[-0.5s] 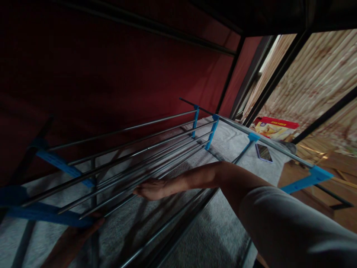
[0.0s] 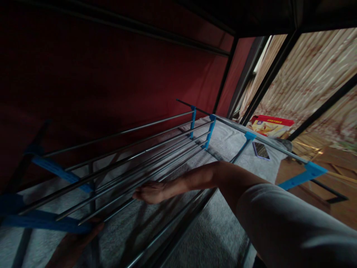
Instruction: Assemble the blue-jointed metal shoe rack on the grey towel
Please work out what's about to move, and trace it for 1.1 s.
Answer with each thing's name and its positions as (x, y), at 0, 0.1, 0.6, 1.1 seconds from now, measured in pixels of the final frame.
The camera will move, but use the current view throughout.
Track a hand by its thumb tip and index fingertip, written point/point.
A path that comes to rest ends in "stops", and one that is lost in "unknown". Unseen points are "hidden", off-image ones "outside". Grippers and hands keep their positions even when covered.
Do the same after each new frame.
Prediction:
thin metal rod: (158, 175) (158, 174) (167, 177) (164, 179)
rack side frame with blue joints: hidden hidden (67, 267) outside

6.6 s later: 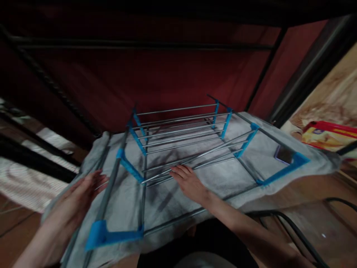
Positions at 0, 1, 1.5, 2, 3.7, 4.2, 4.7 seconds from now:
thin metal rod: (198, 156) (200, 142) (200, 141) (201, 142) (192, 142) (194, 142) hidden
left hand: (95, 176)/(101, 172) (125, 153)/(127, 152) (124, 151)/(125, 150) (122, 150)/(126, 149) (228, 138)/(223, 134) (231, 138)/(231, 136) unknown
right hand: (179, 181)/(169, 175) (166, 157)/(159, 156) (164, 153)/(156, 153) (164, 154)/(156, 155) unknown

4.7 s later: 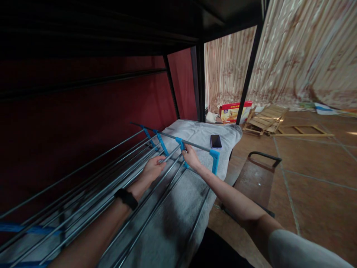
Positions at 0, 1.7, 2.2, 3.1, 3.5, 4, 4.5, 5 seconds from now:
thin metal rod: hidden (131, 191) (127, 200) stops
thin metal rod: (148, 197) (148, 197) (148, 197) (148, 197) (143, 205) (135, 210) stops
right hand: (183, 151)/(180, 142) (180, 156)/(176, 145) (179, 157)/(177, 145) (177, 189)/(171, 183) (129, 231)/(120, 234) (116, 237)/(111, 237) (119, 236)/(113, 238) (117, 237)/(110, 240)

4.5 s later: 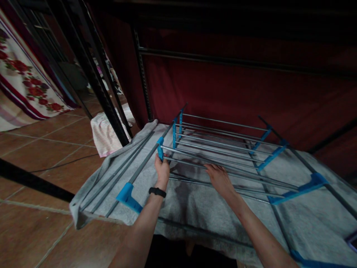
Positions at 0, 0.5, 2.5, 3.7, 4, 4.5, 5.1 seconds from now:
thin metal rod: (223, 172) (223, 172) (232, 169) (234, 169) (234, 171) (232, 170) (226, 171)
left hand: (166, 158)/(166, 156) (167, 155)/(166, 156) (264, 165)/(268, 157) (282, 173)/(287, 171) (282, 173)/(288, 172) (282, 173)/(290, 173) (283, 195)/(310, 200)
right hand: (208, 170)/(203, 167) (208, 170)/(203, 166) (248, 161)/(243, 163) (300, 188)/(304, 175) (306, 189)/(306, 176) (304, 189)/(304, 176) (298, 196)/(306, 188)

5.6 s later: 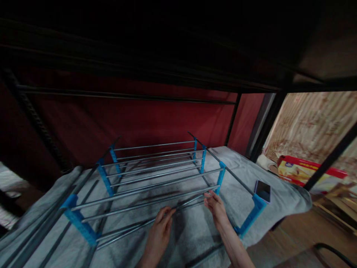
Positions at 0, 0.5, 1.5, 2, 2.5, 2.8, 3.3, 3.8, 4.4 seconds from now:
thin metal rod: (159, 185) (159, 185) (159, 185) (159, 185) (159, 185) (159, 185) (167, 188) stops
rack side frame with blue joints: (81, 225) (81, 225) (81, 225) (81, 225) (81, 225) (81, 225) (76, 223) (73, 220) (76, 217)
left hand: (170, 218)/(176, 210) (147, 214)/(144, 208) (143, 216)/(139, 210) (133, 219)/(129, 212) (120, 231)/(117, 222) (101, 239)/(94, 235) (83, 216)/(75, 208) (77, 212)/(76, 202) (81, 213)/(75, 203)
right hand: (208, 197)/(209, 192) (205, 188)/(205, 186) (204, 180)/(202, 180) (205, 181)/(205, 181) (207, 187)/(205, 188) (189, 202)/(186, 199) (159, 195)/(153, 190) (159, 191)/(153, 186) (159, 193)/(153, 188)

